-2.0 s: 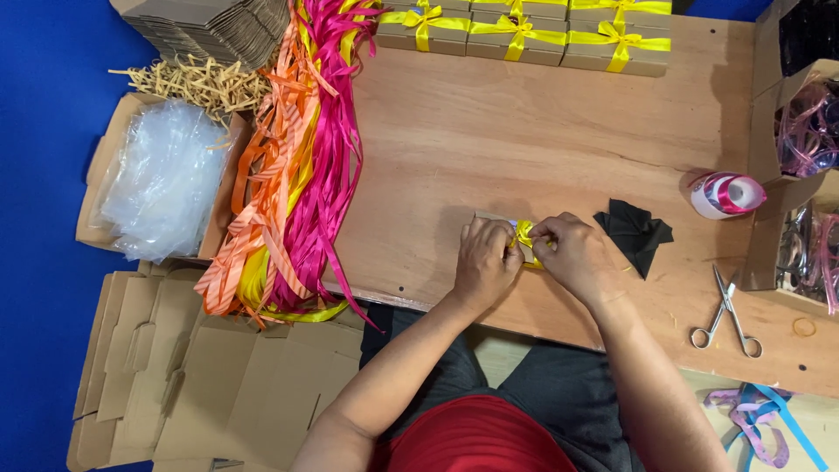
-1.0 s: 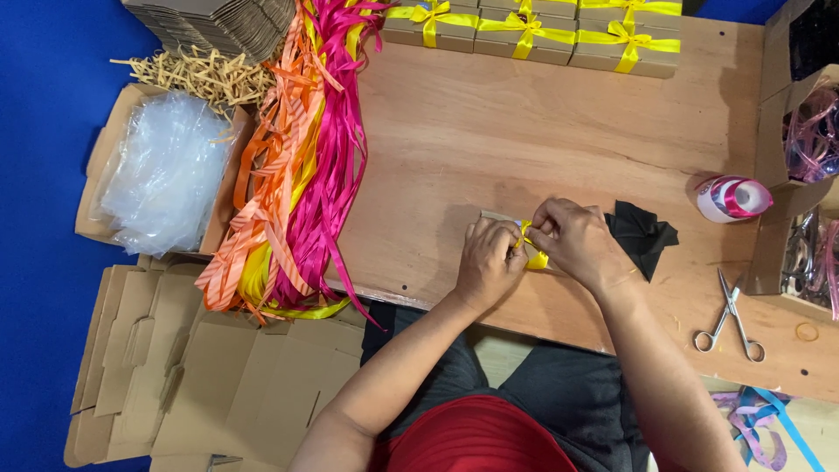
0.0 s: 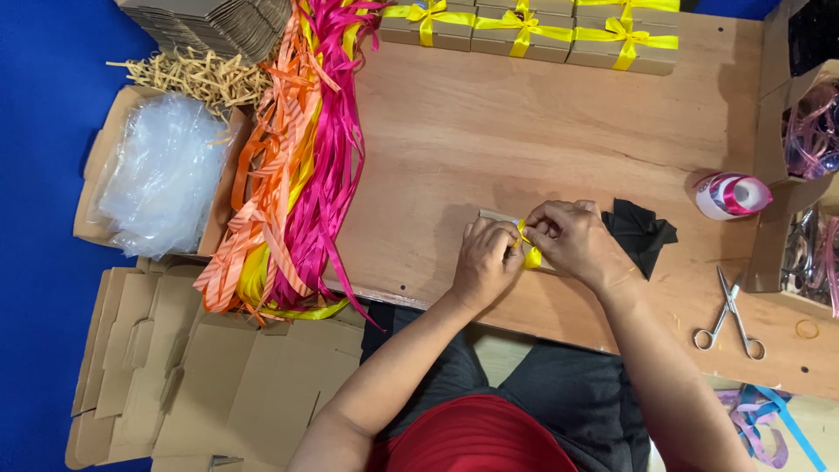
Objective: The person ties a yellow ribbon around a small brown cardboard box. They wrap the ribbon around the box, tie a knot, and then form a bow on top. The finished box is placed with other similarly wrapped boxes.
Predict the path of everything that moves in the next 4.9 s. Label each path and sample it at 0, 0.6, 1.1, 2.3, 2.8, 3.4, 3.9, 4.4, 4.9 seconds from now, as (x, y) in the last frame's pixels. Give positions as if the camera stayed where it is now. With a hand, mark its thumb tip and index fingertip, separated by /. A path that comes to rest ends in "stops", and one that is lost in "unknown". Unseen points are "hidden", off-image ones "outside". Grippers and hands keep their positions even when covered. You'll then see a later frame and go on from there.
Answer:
left hand: (511, 243)/(511, 251) (513, 244)/(510, 251) (513, 245)/(510, 252) (514, 244)/(511, 252) (513, 244)/(511, 250) (522, 245)/(513, 250) (527, 251)/(518, 258) (526, 252)/(519, 255) (521, 247)/(515, 248)
right hand: (527, 236)/(531, 225) (523, 228)/(519, 219) (518, 220)/(521, 217) (526, 231)/(525, 226) (527, 218)/(518, 201) (556, 206)/(554, 180) (545, 214)/(527, 209) (544, 237)/(543, 231) (536, 228)/(532, 230)

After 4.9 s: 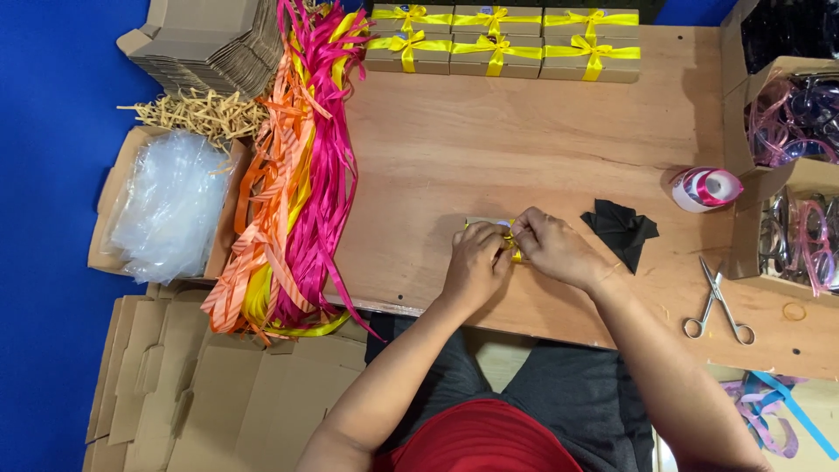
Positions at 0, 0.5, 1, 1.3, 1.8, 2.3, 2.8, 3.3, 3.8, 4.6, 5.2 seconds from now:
right hand: (521, 232)/(519, 235) (525, 246)/(520, 247) (529, 237)/(527, 236) (522, 245)/(520, 238) (525, 254)/(523, 232) (522, 258)/(524, 227) (514, 263)/(519, 226) (514, 243)/(516, 230) (521, 240)/(515, 224) (527, 238)/(520, 243) (518, 253)/(512, 238)

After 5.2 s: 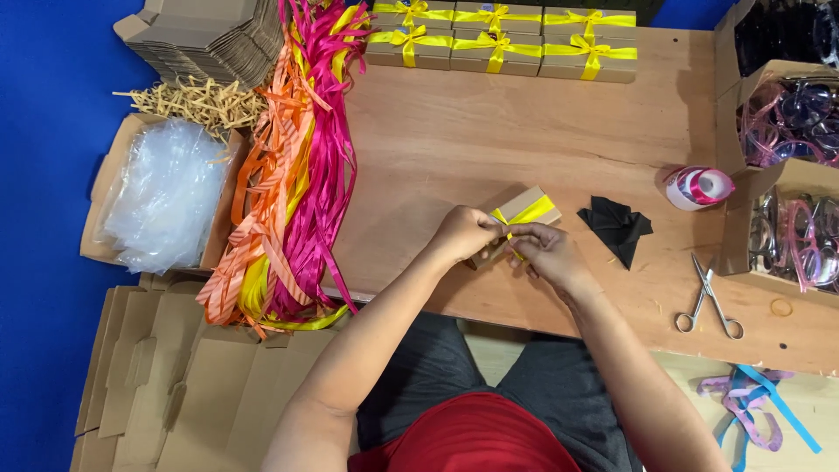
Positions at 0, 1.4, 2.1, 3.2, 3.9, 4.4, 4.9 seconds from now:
small brown cardboard box: (511, 227) (516, 219) (511, 220) (511, 220) (512, 221) (514, 218) (509, 201)
yellow satin ribbon: (509, 228) (510, 218) (508, 220) (508, 221) (511, 221) (513, 218) (508, 198)
left hand: (507, 232)/(499, 241) (502, 223)/(505, 217) (502, 226)/(500, 211) (501, 223)/(503, 209) (497, 224)/(503, 209) (491, 218)/(489, 202) (477, 214)/(454, 188)
right hand: (515, 245)/(509, 231) (513, 233)/(512, 229) (516, 231)/(518, 226) (517, 229)/(520, 221) (520, 225)/(528, 222) (538, 223)/(541, 209) (541, 226)/(569, 201)

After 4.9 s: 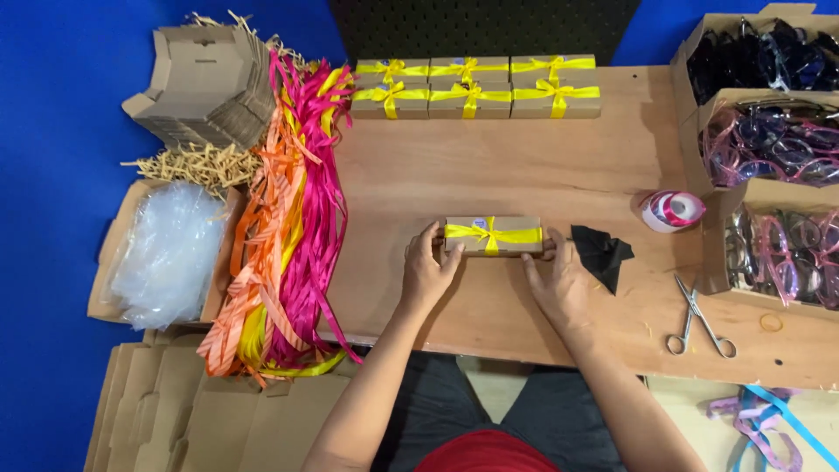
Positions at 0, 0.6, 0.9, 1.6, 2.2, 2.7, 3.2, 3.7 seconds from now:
small brown cardboard box: (493, 236) (492, 233) (493, 234) (488, 229) (488, 229) (492, 225) (530, 157) (542, 128)
yellow satin ribbon: (492, 233) (491, 231) (490, 231) (487, 224) (486, 225) (489, 223) (529, 152) (541, 126)
left hand: (462, 250)/(439, 228) (462, 246)/(446, 227) (465, 250)/(443, 226) (453, 244)/(437, 229) (451, 244)/(438, 236) (452, 244)/(442, 231) (497, 179)/(481, 161) (511, 162)/(496, 137)
right hand: (527, 258)/(550, 232) (528, 256)/(544, 233) (531, 258)/(548, 235) (527, 259)/(538, 241) (527, 259)/(535, 241) (530, 258)/(540, 244) (558, 192)/(579, 170) (567, 167)/(589, 139)

